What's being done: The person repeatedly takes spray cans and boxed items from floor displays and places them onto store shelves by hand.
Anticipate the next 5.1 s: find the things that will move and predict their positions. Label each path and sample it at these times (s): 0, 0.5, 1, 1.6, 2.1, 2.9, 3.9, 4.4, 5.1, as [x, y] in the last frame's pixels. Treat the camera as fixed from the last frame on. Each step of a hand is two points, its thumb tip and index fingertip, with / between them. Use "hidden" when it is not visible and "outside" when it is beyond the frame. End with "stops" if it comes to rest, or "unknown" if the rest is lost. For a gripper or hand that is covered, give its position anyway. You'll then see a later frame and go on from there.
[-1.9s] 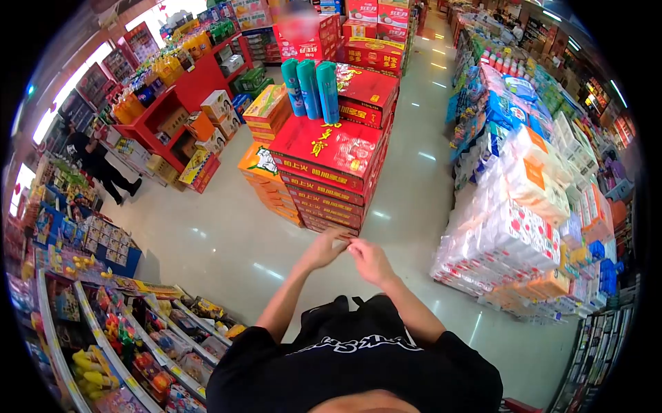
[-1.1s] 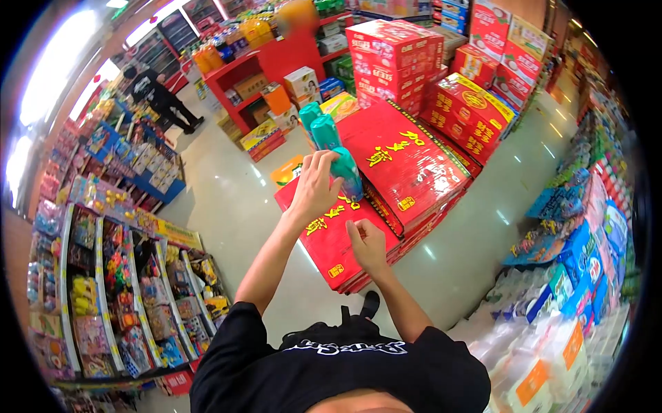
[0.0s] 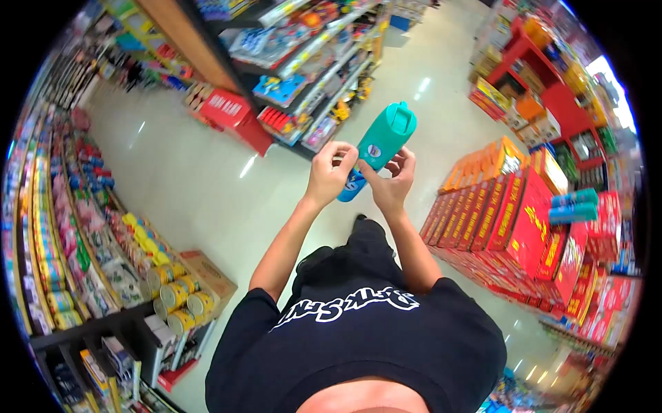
teal and blue spray can: [378, 148] [214, 134] [139, 139] [114, 108] [107, 92] [113, 60] [120, 47] [122, 45] [129, 42]
left hand: [358, 156]/[352, 146] [237, 168]/[221, 162] [159, 156]/[149, 160] [120, 126]/[117, 122] [112, 103]/[111, 102] [126, 72]/[132, 65] [138, 54]/[143, 45] [142, 51]/[146, 43] [130, 52]/[133, 47]
right hand: [361, 162]/[393, 145] [213, 142]/[227, 124] [135, 141]/[143, 134] [109, 110]/[117, 104] [101, 94]/[108, 88] [111, 64]/[116, 58] [118, 50]/[122, 44] [119, 48]/[123, 43] [125, 44]/[129, 38]

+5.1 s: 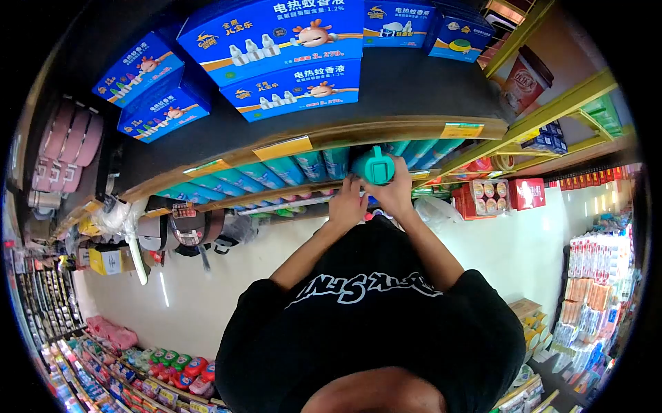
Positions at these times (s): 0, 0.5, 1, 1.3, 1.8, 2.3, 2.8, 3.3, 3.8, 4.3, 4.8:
left hand: [366, 196]/[358, 178] [377, 199]/[370, 170] [420, 228]/[421, 207] [476, 262]/[482, 242] [522, 273]/[527, 265] [577, 251]/[578, 246] [591, 233]/[590, 228] [603, 204]/[601, 201] [610, 188]/[609, 183] [624, 158]/[625, 152] [625, 155]/[626, 152]
right hand: [364, 180]/[384, 154] [355, 160]/[385, 146] [430, 215]/[445, 201] [512, 257]/[513, 255] [553, 263]/[540, 271] [580, 258]/[575, 259] [601, 238]/[600, 236] [606, 212]/[605, 212] [612, 198]/[611, 199] [618, 172]/[617, 172] [619, 161]/[619, 161]

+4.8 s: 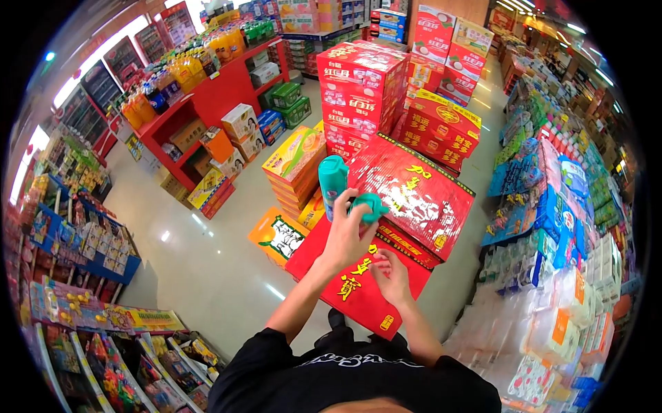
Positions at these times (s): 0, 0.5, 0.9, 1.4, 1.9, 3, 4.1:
teal and blue spray can: [366, 211] [350, 285] [312, 407] outside outside hidden hidden
left hand: [375, 224]/[367, 208] [372, 290]/[334, 294] outside outside outside unknown
right hand: [371, 267]/[378, 252] [374, 318]/[381, 290] outside outside outside unknown

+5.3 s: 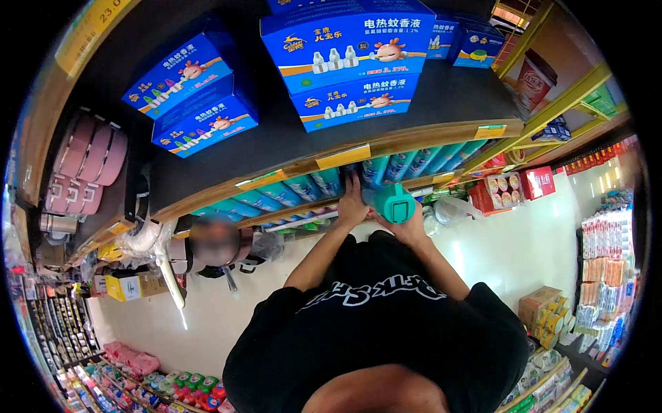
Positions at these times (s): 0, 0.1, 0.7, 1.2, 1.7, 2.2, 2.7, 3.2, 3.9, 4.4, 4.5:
teal and blue spray can: [389, 201] [391, 199] [362, 185] [359, 178] [353, 175] [353, 172] [353, 172] hidden hidden hidden hidden
left hand: [370, 200]/[350, 169] [372, 198]/[351, 166] [363, 216]/[338, 185] [360, 210]/[339, 181] [355, 211]/[343, 193] [334, 189]/[335, 189] [325, 175]/[331, 181] [326, 179]/[322, 176] [542, 217]/[537, 216] [560, 211]/[558, 213] [563, 208]/[560, 210]
right hand: [376, 217]/[387, 188] [378, 216]/[387, 189] [352, 200]/[363, 173] [345, 192]/[368, 174] [343, 181]/[367, 174] [355, 197]/[372, 190] [435, 238]/[451, 234] [494, 263]/[504, 264] [569, 255]/[569, 258] [593, 239]/[591, 241] [599, 232]/[597, 233]

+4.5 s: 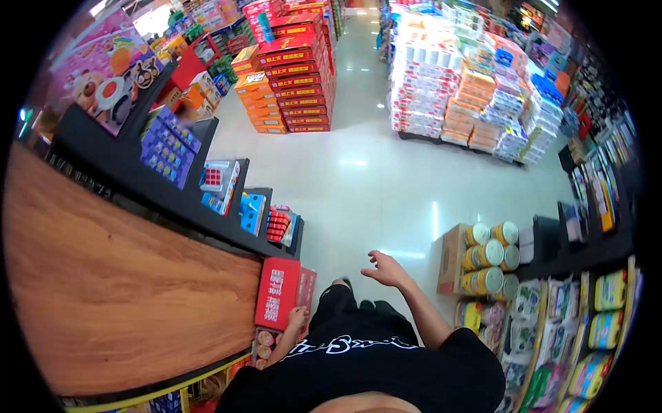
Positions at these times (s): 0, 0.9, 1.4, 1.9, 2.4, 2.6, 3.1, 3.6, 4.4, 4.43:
teal and blue spray can: [265, 28] [265, 28] [265, 28] [265, 26] [270, 29] [278, 29] [311, 40] [364, 91] [431, 301] [435, 311]
left hand: [305, 304]/[307, 309] [305, 103]/[307, 108] [282, 64]/[283, 68] [266, 32]/[258, 32] [275, 36]/[267, 32] [287, 36]/[278, 34] [324, 44]/[312, 48] [366, 89]/[362, 102] [423, 280]/[428, 301] [426, 289]/[431, 311]
right hand: [362, 272]/[370, 255] [328, 99]/[332, 95] [302, 51]/[304, 51] [274, 28]/[277, 25] [272, 30]/[273, 27] [282, 31]/[281, 27] [317, 39]/[307, 43] [370, 90]/[358, 103] [440, 288]/[429, 308] [444, 296]/[432, 317]

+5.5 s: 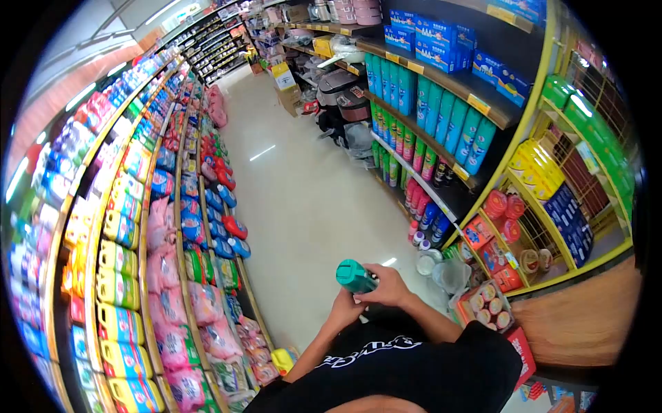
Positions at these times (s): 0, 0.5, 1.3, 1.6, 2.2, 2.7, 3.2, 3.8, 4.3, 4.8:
teal and blue spray can: [356, 279] [339, 171] [396, 92] [403, 89] [407, 80] hidden hidden hidden hidden hidden
left hand: [370, 300]/[361, 283] [337, 187]/[336, 174] [388, 97]/[392, 81] [399, 90]/[402, 77] [410, 80]/[412, 73] [402, 89]/[407, 81] [389, 185]/[405, 192] [394, 288]/[402, 300] outside outside
right hand: [359, 297]/[361, 269] [338, 178]/[346, 160] [393, 104]/[404, 91] [401, 102]/[415, 92] [395, 93]/[410, 91] [388, 107]/[402, 109] [402, 189]/[410, 192] [401, 323]/[400, 337] outside outside

